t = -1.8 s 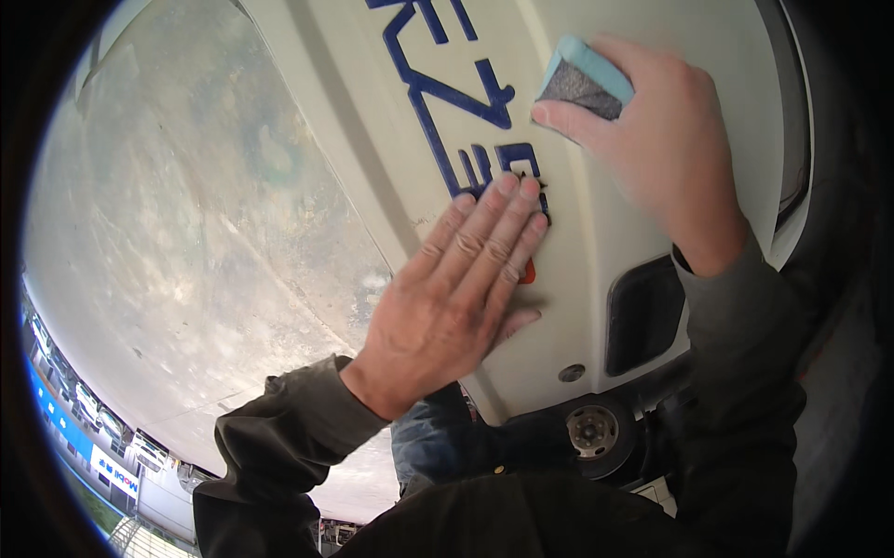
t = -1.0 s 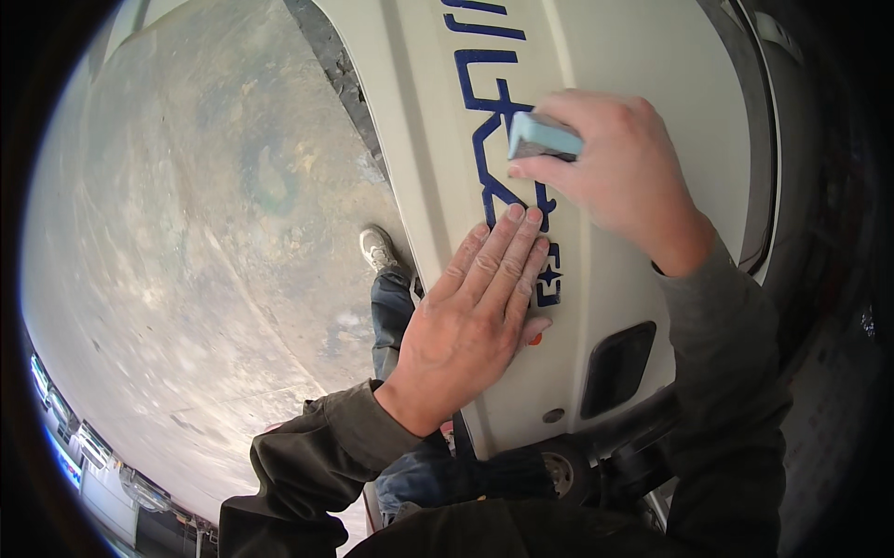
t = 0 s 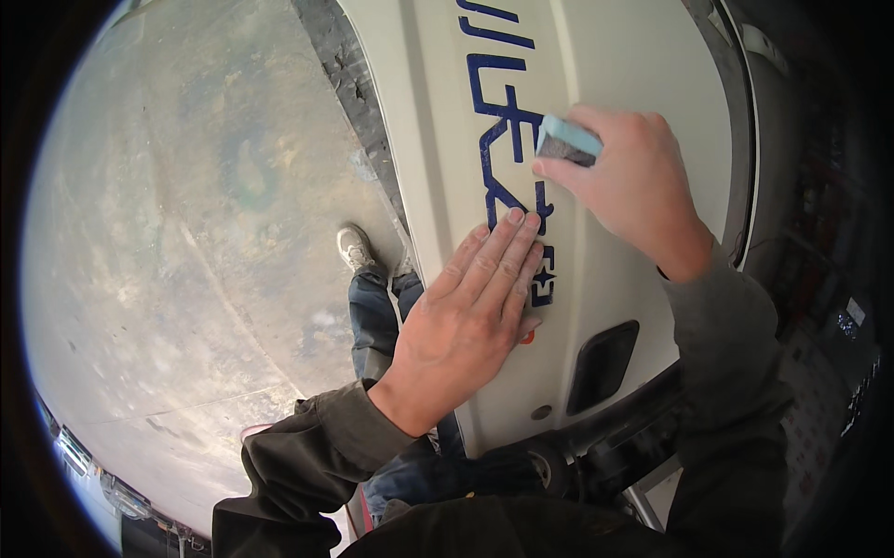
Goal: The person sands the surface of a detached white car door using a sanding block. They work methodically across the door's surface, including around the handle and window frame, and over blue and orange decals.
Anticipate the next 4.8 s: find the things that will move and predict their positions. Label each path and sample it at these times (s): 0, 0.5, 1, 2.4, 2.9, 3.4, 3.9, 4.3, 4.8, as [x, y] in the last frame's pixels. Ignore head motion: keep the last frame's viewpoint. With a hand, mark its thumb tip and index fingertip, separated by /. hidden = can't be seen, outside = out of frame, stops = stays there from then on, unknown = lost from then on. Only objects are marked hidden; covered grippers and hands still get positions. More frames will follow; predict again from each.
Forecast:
light blue sanding block with gray sandpaper: [567, 141] [562, 134] [562, 74] [585, 23] [544, 26] [500, 20] outside outside outside
right hand: [542, 157]/[566, 139] [541, 150]/[563, 129] [532, 89]/[557, 76] [551, 47]/[570, 23] [517, 49]/[528, 18] [501, 48]/[502, 13] [504, 26]/outside [507, 34]/[507, 2] outside

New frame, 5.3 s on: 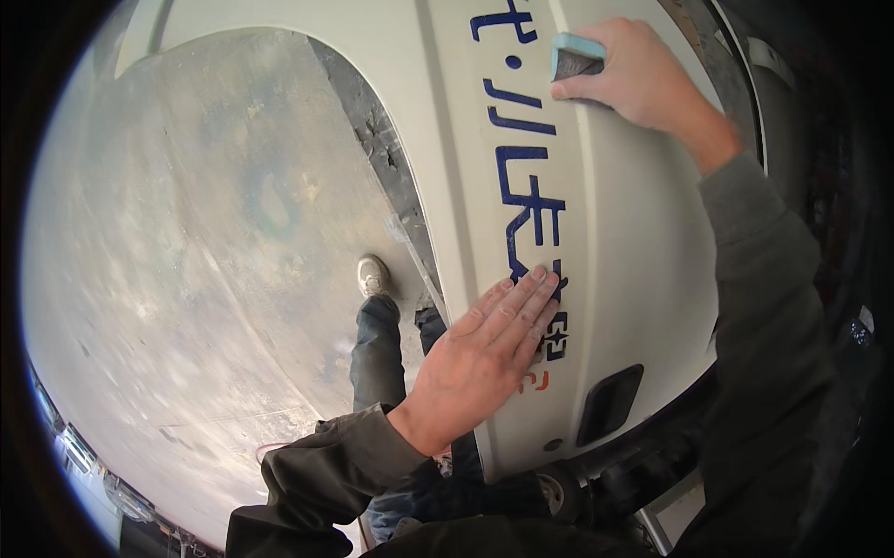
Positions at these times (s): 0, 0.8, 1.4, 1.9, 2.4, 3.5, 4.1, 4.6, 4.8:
light blue sanding block with gray sandpaper: [577, 59] [528, 63] [527, 34] [602, 44] [568, 77] [531, 54] [584, 14] [501, 3] outside
left hand: [523, 350]/[551, 300] [503, 352]/[542, 317] [505, 354]/[542, 317] [543, 226]/[553, 124] [522, 217]/[521, 112] unknown
right hand: [556, 83]/[565, 54] [510, 78]/[528, 56] [496, 49]/[516, 27] [563, 50]/[591, 45] [544, 81]/[570, 65] [516, 54]/[532, 40] [550, 30]/[577, 21] [487, 17]/outside [498, 13]/outside

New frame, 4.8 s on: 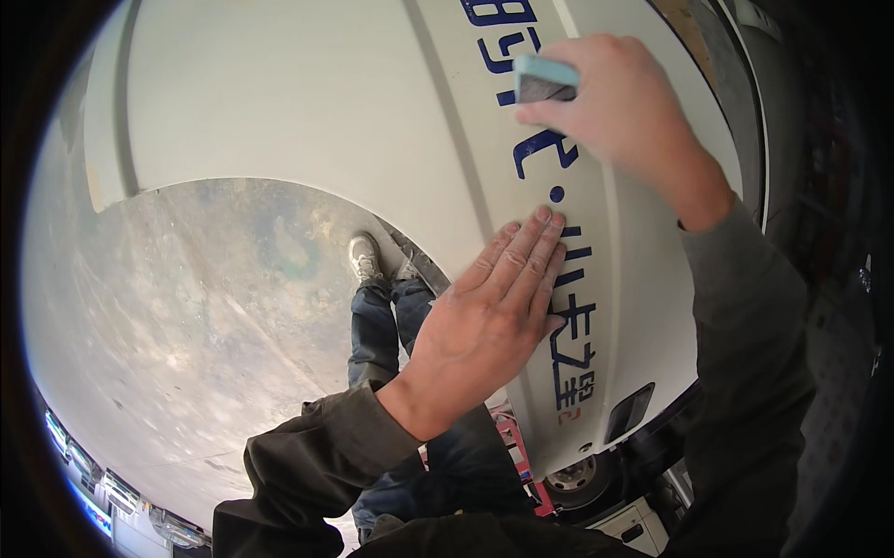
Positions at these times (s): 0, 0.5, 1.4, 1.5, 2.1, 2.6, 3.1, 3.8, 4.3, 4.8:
light blue sanding block with gray sandpaper: [546, 81] [555, 90] [499, 57] [530, 50] [590, 61] [579, 24] [558, 1] [535, 26] [515, 24] outside
right hand: [523, 105]/[535, 61] [531, 117]/[540, 87] [510, 84]/[516, 51] [531, 77]/[539, 45] [565, 83]/[580, 49] [548, 45]/[577, 26] [531, 27]/[549, 2] [525, 48]/[535, 17] [505, 44]/[527, 18] [458, 6]/outside

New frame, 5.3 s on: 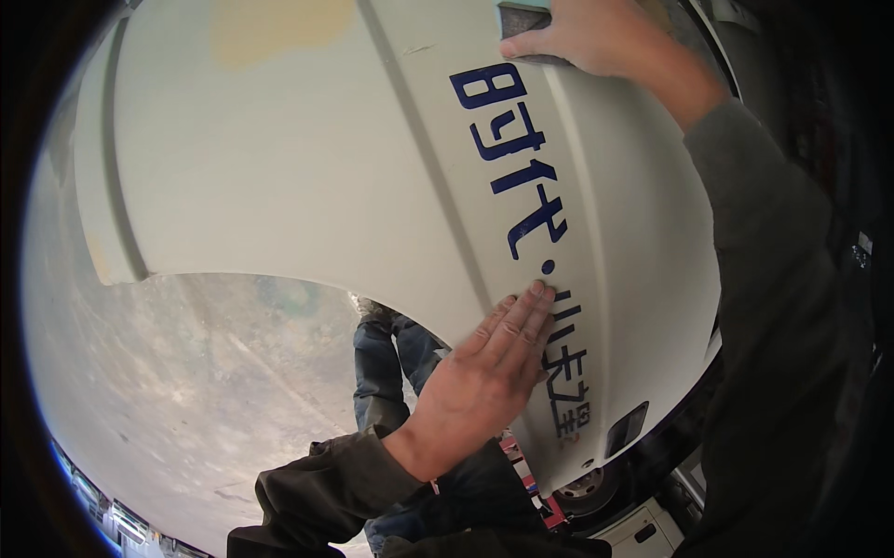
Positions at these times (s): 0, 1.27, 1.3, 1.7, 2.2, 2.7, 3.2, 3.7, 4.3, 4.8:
light blue sanding block with gray sandpaper: [524, 20] [598, 265] [590, 241] [660, 304] [637, 153] [625, 184] [651, 152] outside [599, 87] [695, 170]
left hand: [534, 372]/[545, 317] [525, 400]/[546, 343] [523, 399]/[544, 341] [515, 389]/[520, 327] [514, 380]/[526, 321] [503, 390]/[520, 333] [482, 402]/[494, 348] [373, 171]/[403, 109] [329, 47]/outside [349, 31]/outside
right hand: [518, 52]/[537, 24] [572, 276]/[598, 259] [566, 256]/[591, 239] [638, 310]/[656, 293] [588, 195]/[606, 137] [575, 219]/[605, 158] [597, 156]/[633, 109] outside [527, 69]/[586, 36] [655, 158]/[672, 132]

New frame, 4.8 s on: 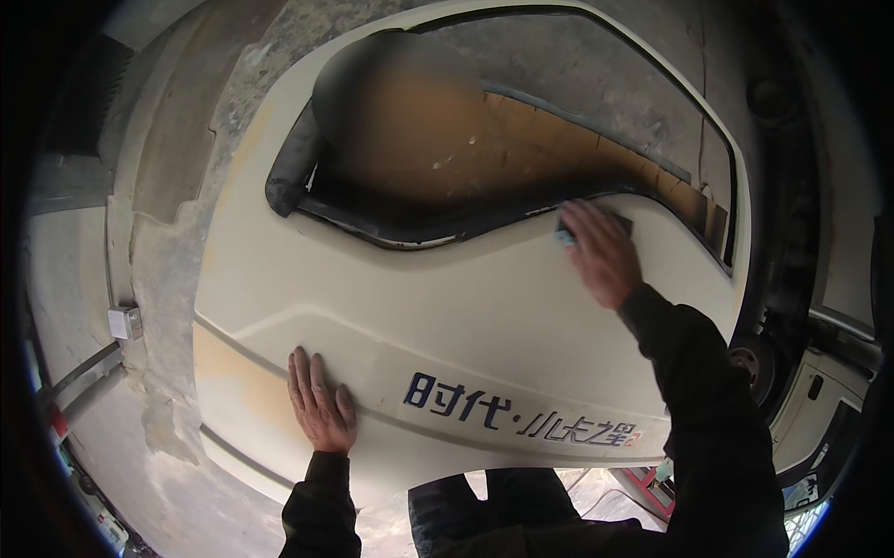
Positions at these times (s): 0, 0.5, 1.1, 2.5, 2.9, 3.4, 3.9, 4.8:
light blue sanding block with gray sandpaper: [592, 227] [528, 236] [593, 220] [412, 269] [616, 234] [671, 233] [657, 232] [716, 299]
left hand: [340, 386]/[313, 354] [334, 390]/[308, 357] [339, 390]/[312, 355] [333, 382]/[308, 347] [324, 384]/[298, 350] [318, 386]/[291, 352] [304, 385]/[275, 351] [300, 378]/[270, 345]
right hand: [554, 253]/[551, 221] [504, 267]/[489, 231] [572, 247]/[561, 216] [407, 286]/[399, 249] [587, 249]/[599, 210] [645, 235]/[654, 209] [632, 243]/[641, 213] [699, 290]/[714, 277]

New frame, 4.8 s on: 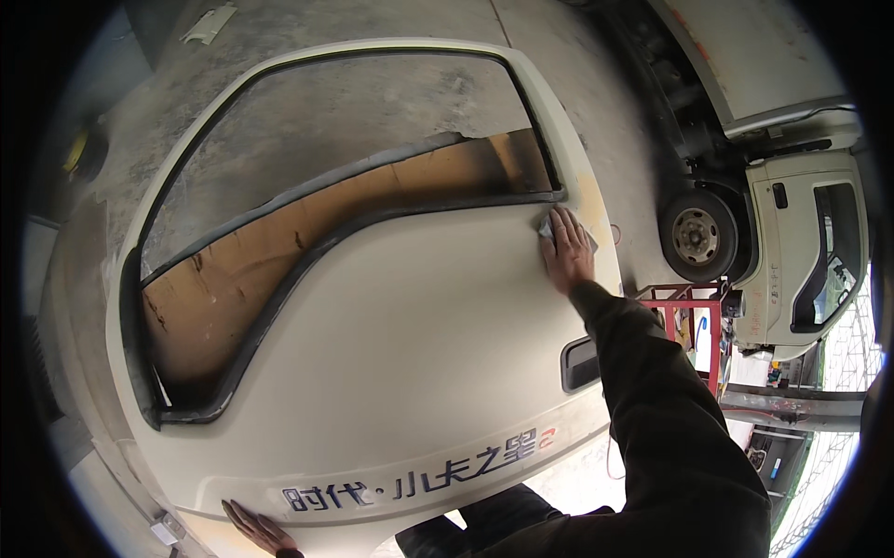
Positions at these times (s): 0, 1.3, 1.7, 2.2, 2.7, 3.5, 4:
light blue sanding block with gray sandpaper: [566, 234] [221, 434] [267, 449] [189, 489] [194, 486] [179, 487] [185, 492]
left hand: [257, 514]/[228, 501] [366, 507]/[322, 497] [360, 546]/[324, 545] [375, 538]/[340, 539] [376, 536]/[340, 537] [366, 537]/[334, 536] outside
right hand: [538, 240]/[546, 214] [238, 458]/[202, 440] [295, 467]/[254, 466] [212, 506]/[184, 496] [214, 502]/[188, 493] [199, 503]/[174, 492] [205, 508]/[181, 498]

